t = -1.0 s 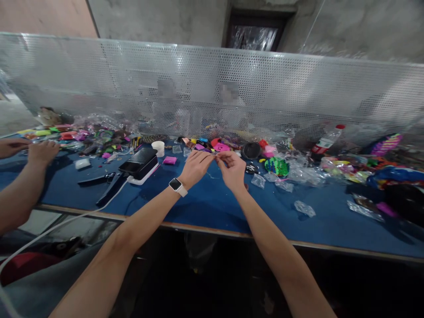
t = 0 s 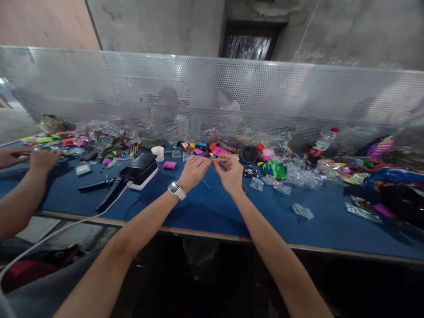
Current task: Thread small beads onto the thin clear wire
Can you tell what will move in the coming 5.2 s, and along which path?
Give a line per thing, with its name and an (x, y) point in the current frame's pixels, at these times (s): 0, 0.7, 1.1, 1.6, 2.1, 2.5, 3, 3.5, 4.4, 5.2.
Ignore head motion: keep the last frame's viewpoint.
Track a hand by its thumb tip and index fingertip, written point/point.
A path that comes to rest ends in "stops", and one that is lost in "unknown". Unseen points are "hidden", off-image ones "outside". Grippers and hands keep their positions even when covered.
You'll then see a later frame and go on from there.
thin clear wire: (206, 183) (208, 181) (213, 184) (207, 190) (207, 191) (212, 194) (210, 199) (208, 193) (213, 190) (207, 192)
left hand: (210, 164)/(212, 164) (211, 163)/(212, 163) (215, 166)/(215, 167) (215, 169)/(214, 170) (216, 173)/(216, 176) (219, 169)/(216, 170) (218, 166)/(216, 168) (214, 163)/(212, 167) (213, 160)/(210, 169) (210, 161)/(210, 168)
right hand: (214, 162)/(219, 156) (213, 162)/(216, 157) (217, 165)/(216, 164) (217, 167)/(219, 166) (214, 170)/(223, 174) (217, 165)/(224, 167) (217, 160)/(224, 161) (214, 160)/(219, 161) (213, 159)/(214, 166) (213, 159)/(213, 165)

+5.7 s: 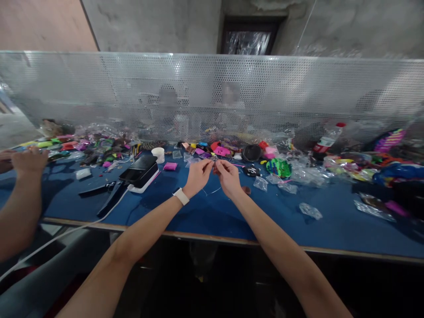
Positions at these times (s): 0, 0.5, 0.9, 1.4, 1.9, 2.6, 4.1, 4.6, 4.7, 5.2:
thin clear wire: (210, 192) (210, 191) (211, 189) (218, 192) (221, 182) (212, 174) (216, 169) (217, 164) stops
right hand: (216, 161)/(215, 164) (214, 161)/(215, 166) (215, 162)/(216, 165) (221, 159)/(221, 161) (227, 156)/(228, 160) (215, 161)/(217, 172) (221, 157)/(223, 168) (223, 156)/(226, 168) (225, 156)/(227, 167) (222, 160)/(225, 169)

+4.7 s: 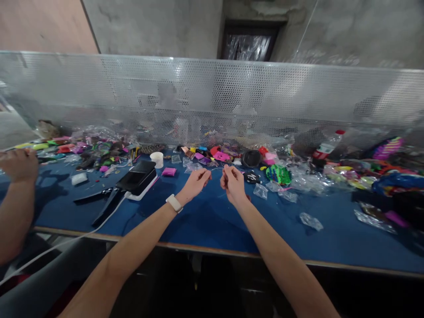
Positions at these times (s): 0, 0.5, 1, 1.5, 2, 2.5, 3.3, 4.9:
thin clear wire: (217, 170) (217, 171) (218, 172) (212, 171) (208, 175) (209, 190) stops
left hand: (213, 171)/(211, 181) (212, 172)/(211, 180) (208, 175)/(208, 178) (202, 175)/(203, 179) (199, 175)/(198, 180) (196, 177)/(195, 181) (185, 176)/(184, 170) (188, 173)/(188, 179)
right hand: (225, 164)/(227, 175) (222, 168)/(224, 177) (227, 165)/(228, 173) (221, 172)/(221, 177) (217, 179)/(215, 178) (221, 184)/(221, 184) (229, 180)/(228, 177) (234, 176)/(238, 182)

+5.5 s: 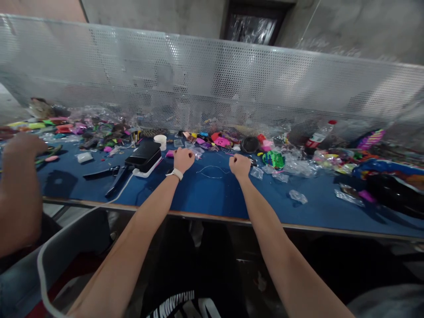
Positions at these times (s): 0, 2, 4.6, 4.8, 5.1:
left hand: (191, 155)/(193, 160) (191, 153)/(191, 159) (191, 155)/(192, 160) (201, 159)/(204, 161) (209, 168)/(209, 167)
right hand: (233, 158)/(232, 163) (261, 154)/(254, 153) unknown

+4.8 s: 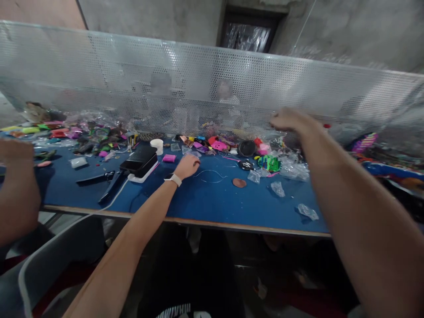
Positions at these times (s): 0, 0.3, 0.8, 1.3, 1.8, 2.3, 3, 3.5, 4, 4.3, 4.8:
thin clear wire: (211, 176) (213, 177) (209, 165) (205, 160) (199, 157) (208, 160) (205, 181) (213, 185) (214, 188) (215, 189) (218, 190)
left hand: (198, 163)/(201, 165) (206, 173)/(206, 172) (200, 160)/(200, 162) (192, 151)/(194, 153) (185, 149)/(188, 151) (200, 155)/(199, 159) (204, 156)/(204, 162) (207, 165)/(207, 163) (209, 165)/(209, 167) (209, 165)/(208, 166) (213, 167)/(208, 165)
right hand: (263, 121)/(269, 130) (225, 151)/(223, 152) (237, 151)/(232, 153) (217, 152)/(214, 156) (206, 156)/(202, 162) (212, 152)/(213, 159) (210, 160)/(206, 166) (212, 156)/(209, 153) (210, 159)/(209, 160) (209, 159)/(207, 158) (212, 155)/(211, 155)

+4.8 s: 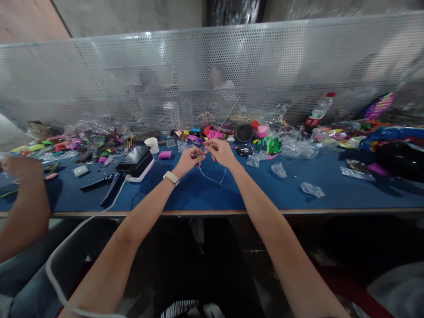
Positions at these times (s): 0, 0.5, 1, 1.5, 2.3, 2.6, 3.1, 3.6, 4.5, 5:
thin clear wire: (213, 179) (212, 180) (212, 179) (209, 172) (209, 171) (207, 169) (206, 169) (205, 166) (208, 164) (209, 164)
left hand: (207, 157)/(202, 156) (207, 156)/(205, 154) (205, 156)/(205, 157) (201, 152)/(202, 154) (204, 150)/(203, 150) (204, 150)/(203, 148) (203, 148)/(201, 147) (204, 149)/(205, 150) (204, 150)/(201, 151) (200, 145)/(203, 152)

